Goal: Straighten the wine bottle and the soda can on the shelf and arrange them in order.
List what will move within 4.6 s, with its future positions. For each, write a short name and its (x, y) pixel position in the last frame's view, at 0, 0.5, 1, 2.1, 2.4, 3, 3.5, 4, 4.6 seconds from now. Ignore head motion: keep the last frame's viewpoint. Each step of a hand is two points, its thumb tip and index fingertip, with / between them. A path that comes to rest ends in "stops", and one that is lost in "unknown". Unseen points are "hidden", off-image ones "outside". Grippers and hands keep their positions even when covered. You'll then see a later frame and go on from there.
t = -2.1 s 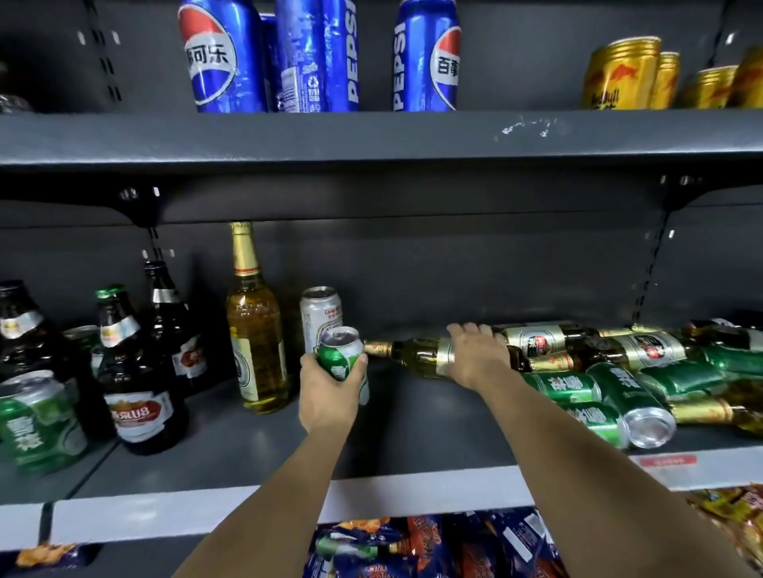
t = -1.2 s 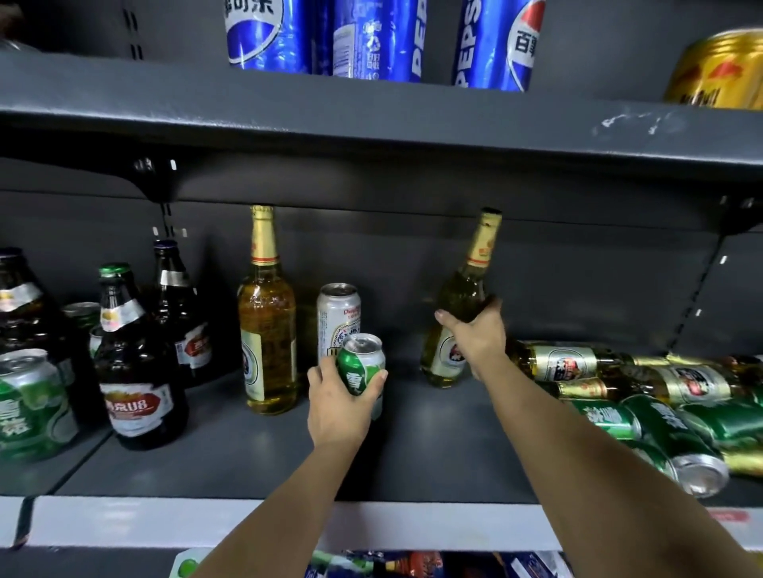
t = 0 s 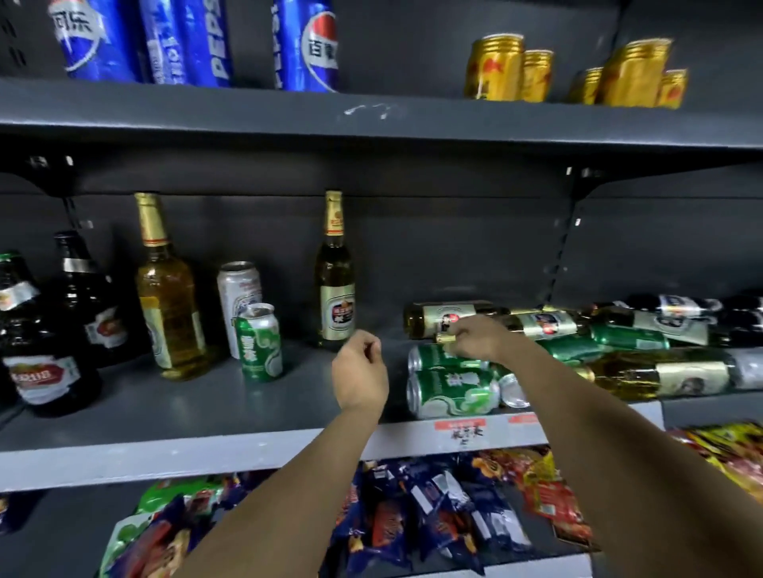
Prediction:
green soda can: (453, 392) (465, 389) (419, 383) (327, 336) (328, 342) stops
green soda can: (445, 358) (449, 352) (431, 349) (384, 327) stops
green soda can: (510, 385) (510, 385) (510, 385) (510, 385) (465, 371) (435, 356) (374, 347) (370, 356) (370, 356)
gold-necked beer bottle: (533, 325) (533, 325) (533, 325) (533, 325) (533, 325) (533, 325) (520, 328) stops
left hand: (366, 352)/(380, 352) (482, 399)/(454, 360) (421, 401)/(409, 353) (343, 339)/(312, 319) (435, 337)/(423, 335) (443, 343)/(405, 340) (395, 348)/(348, 329) (458, 347)/(456, 325) (465, 346)/(450, 324)
right hand: (442, 351)/(447, 343) (463, 357)/(458, 330) (432, 355)/(450, 335) (409, 303)/(427, 292) (449, 336)/(480, 340) (471, 335)/(472, 328) (484, 341)/(484, 322) (506, 344)/(507, 309) (508, 351)/(500, 308)

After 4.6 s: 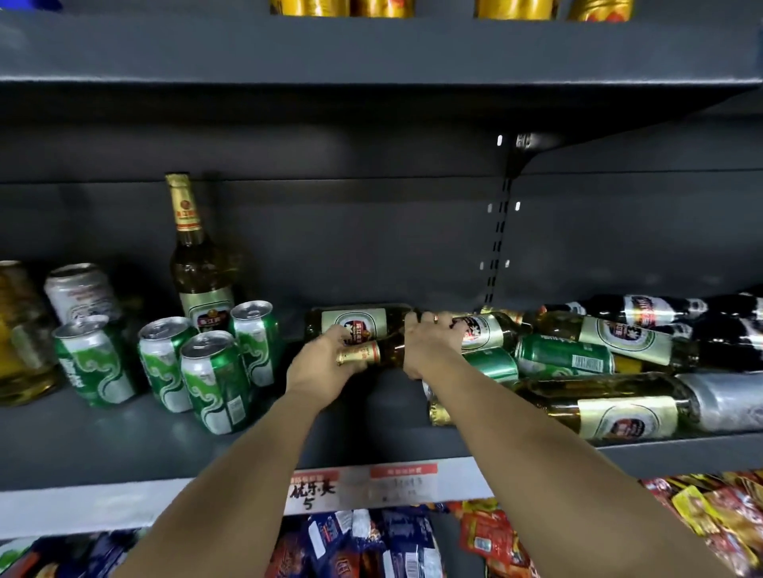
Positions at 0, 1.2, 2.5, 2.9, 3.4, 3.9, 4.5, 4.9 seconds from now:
gold-necked beer bottle: (441, 340) (479, 268) (452, 269) stops
gold-necked beer bottle: (364, 324) (367, 328) (346, 268) stops
green soda can: (483, 368) (483, 368) (483, 368) (483, 368) (442, 354) (345, 340) stops
left hand: (362, 362)/(349, 335) (380, 337)/(382, 294) (370, 285)/(325, 275) (377, 288)/(349, 273) (441, 362)/(419, 332) (357, 328)/(332, 302) (482, 397)/(451, 354) (463, 437)/(456, 373)
right hand: (417, 369)/(417, 314) (451, 262)/(490, 270) (428, 257)/(469, 263) (468, 268)/(495, 275) (442, 324)/(458, 322) (419, 330)/(437, 344) (458, 352)/(482, 347) (546, 445)/(532, 360)

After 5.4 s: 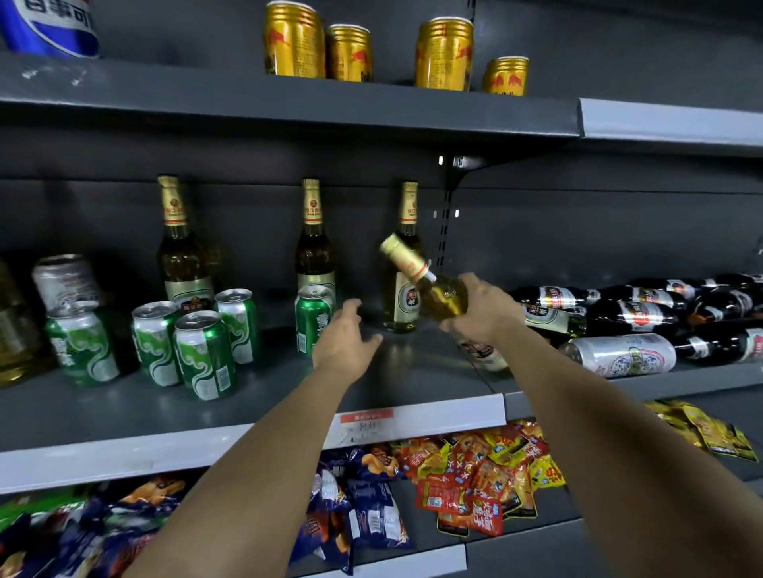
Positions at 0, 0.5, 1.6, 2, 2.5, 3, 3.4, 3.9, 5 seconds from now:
gold-necked beer bottle: (451, 305) (395, 282) stops
green soda can: (496, 329) (496, 329) (468, 322) (465, 313) (466, 306) (450, 308) (449, 308) (449, 305) (447, 314)
gold-necked beer bottle: (548, 319) (548, 319) (548, 319) (548, 319) (520, 322) (523, 316) (512, 275) (489, 266) (498, 256)
tall white beer can: (621, 355) (621, 355) (621, 355) (621, 355) (621, 355) (621, 355) (621, 355) (621, 355) (589, 336)
left hand: (381, 334)/(358, 298) (398, 322)/(357, 287) (467, 341)/(443, 312) (482, 316)/(425, 302) (483, 313)/(458, 283) (462, 314)/(433, 278) (460, 313)/(428, 280) (460, 313)/(430, 278) (582, 334)/(548, 308)
right hand: (441, 325)/(458, 283) (379, 287)/(403, 268) (473, 329)/(476, 284) (471, 304)/(476, 298) (505, 298)/(518, 291) (501, 337)/(504, 297) (499, 293)/(517, 268) (468, 282)/(489, 267) (593, 347)/(572, 324)

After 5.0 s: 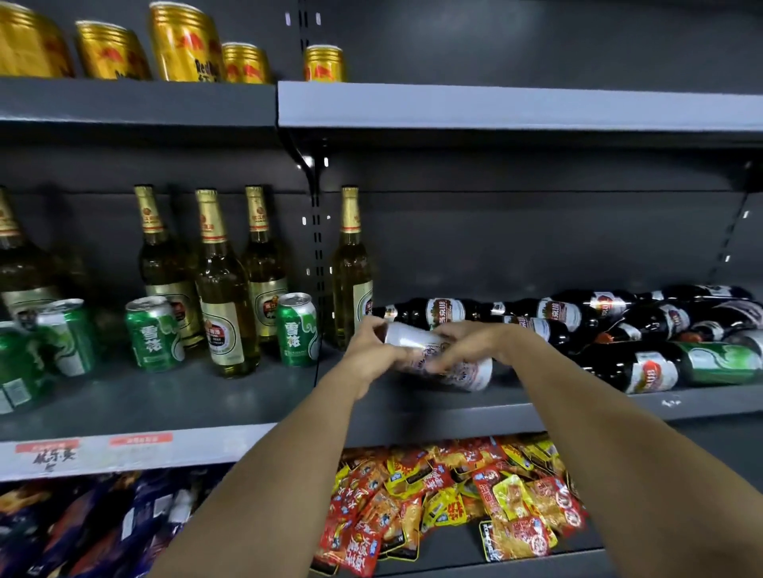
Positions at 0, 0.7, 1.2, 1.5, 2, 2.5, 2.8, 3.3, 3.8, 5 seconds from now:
tall white beer can: (436, 356) (353, 325) (343, 324) stops
dark beer bottle with green cap: (531, 330) (531, 330) (515, 334) (504, 333) (511, 329) (514, 298) stops
dark beer bottle with orange cap: (435, 313) (435, 313) (435, 313) (435, 313) (435, 313) (439, 311) (435, 312) (428, 312) (427, 309) (420, 281)
left hand: (418, 353)/(393, 323) (376, 318)/(335, 298) (376, 290)/(333, 272) (433, 328)/(423, 314) (436, 315)/(418, 325) (436, 312)/(409, 305) (422, 305)/(400, 295) (413, 315)/(390, 320) (407, 301)/(390, 313) (471, 297)/(458, 292)
right hand: (425, 370)/(431, 342) (356, 368)/(362, 340) (456, 334)/(464, 306) (482, 346)/(487, 299) (488, 350)/(486, 308) (498, 295)/(523, 281) (499, 280)/(532, 271) (436, 317)/(436, 278) (433, 309)/(431, 287) (502, 292)/(502, 291)

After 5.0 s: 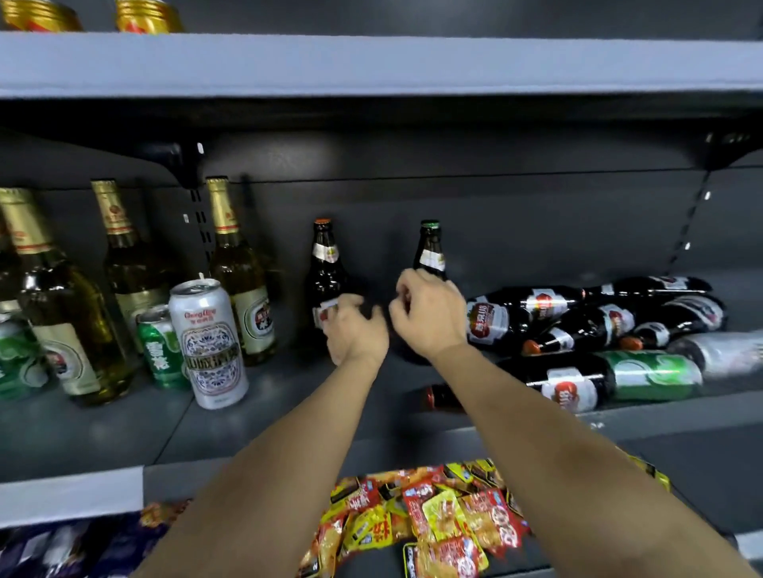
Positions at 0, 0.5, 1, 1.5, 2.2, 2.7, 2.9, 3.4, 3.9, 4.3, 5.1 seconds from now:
dark beer bottle with red cap: (531, 386) (516, 392) (484, 353) (352, 323) (338, 328) stops
tall green can: (650, 374) (650, 374) (650, 374) (650, 374) (650, 374) (626, 377) (626, 377) (516, 341) (428, 348) (438, 348) (439, 355)
dark beer bottle with orange cap: (584, 330) (584, 330) (584, 330) (584, 330) (584, 330) (584, 330) (584, 330) (584, 330) (582, 330) (593, 299) (614, 287)
left hand: (373, 304)/(362, 298) (468, 412)/(453, 376) (428, 341)/(399, 301) (362, 370)/(339, 339) (402, 332)/(372, 324) (623, 395)/(597, 345) (659, 410)/(608, 344) (564, 340)/(510, 332) (461, 342)/(416, 345) (471, 334)/(408, 322) (490, 353)/(491, 291)
right hand: (399, 300)/(402, 298) (469, 355)/(484, 340) (478, 389)/(496, 322) (325, 355)/(361, 330) (521, 333)/(533, 316) (630, 405)/(593, 343) (669, 404)/(612, 348) (560, 303)/(555, 287) (586, 350)/(564, 297) (575, 318)/(592, 273) (597, 278)/(633, 270)

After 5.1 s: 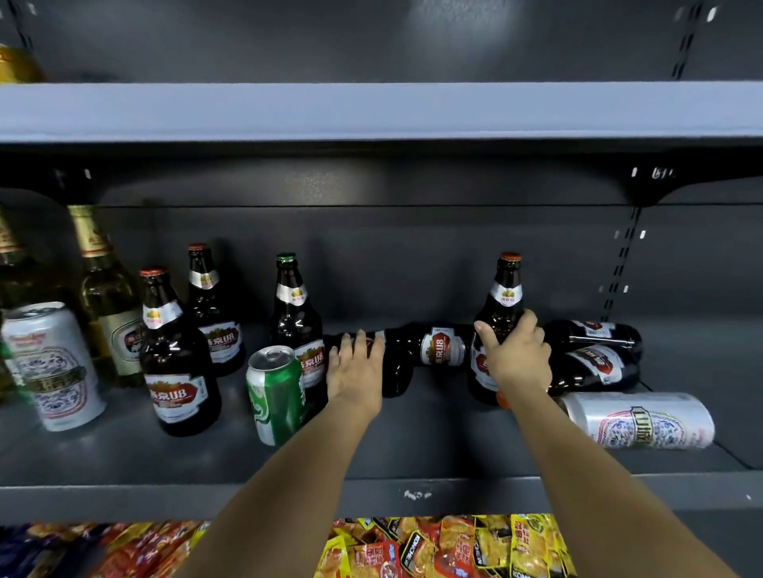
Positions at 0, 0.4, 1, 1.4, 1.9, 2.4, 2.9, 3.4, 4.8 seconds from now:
dark beer bottle with blue cap: (364, 361) (372, 363) (388, 364) (372, 329) (367, 321) (368, 317) (367, 315) (368, 326) (373, 314)
dark beer bottle with green cap: (435, 346) (435, 346) (435, 346) (435, 346) (433, 334) (427, 322) (413, 307) stops
tall white beer can: (638, 421) (638, 421) (638, 421) (638, 421) (638, 421) (638, 421) (638, 421) (638, 421) (400, 346)
left hand: (364, 394)/(376, 327) (379, 371)/(367, 338) (386, 340)/(374, 372) (405, 340)/(353, 327) (394, 345)/(345, 307) (392, 345)/(344, 308) (392, 345)/(343, 307) (391, 355)/(343, 333) (442, 364)/(395, 360)
right hand: (480, 322)/(528, 314) (386, 357)/(389, 325) (400, 373)/(417, 358) (392, 393)/(401, 365) (419, 350)/(422, 302) (405, 332)/(424, 295) (392, 313)/(422, 311) (490, 352)/(481, 333) (566, 362)/(569, 334)

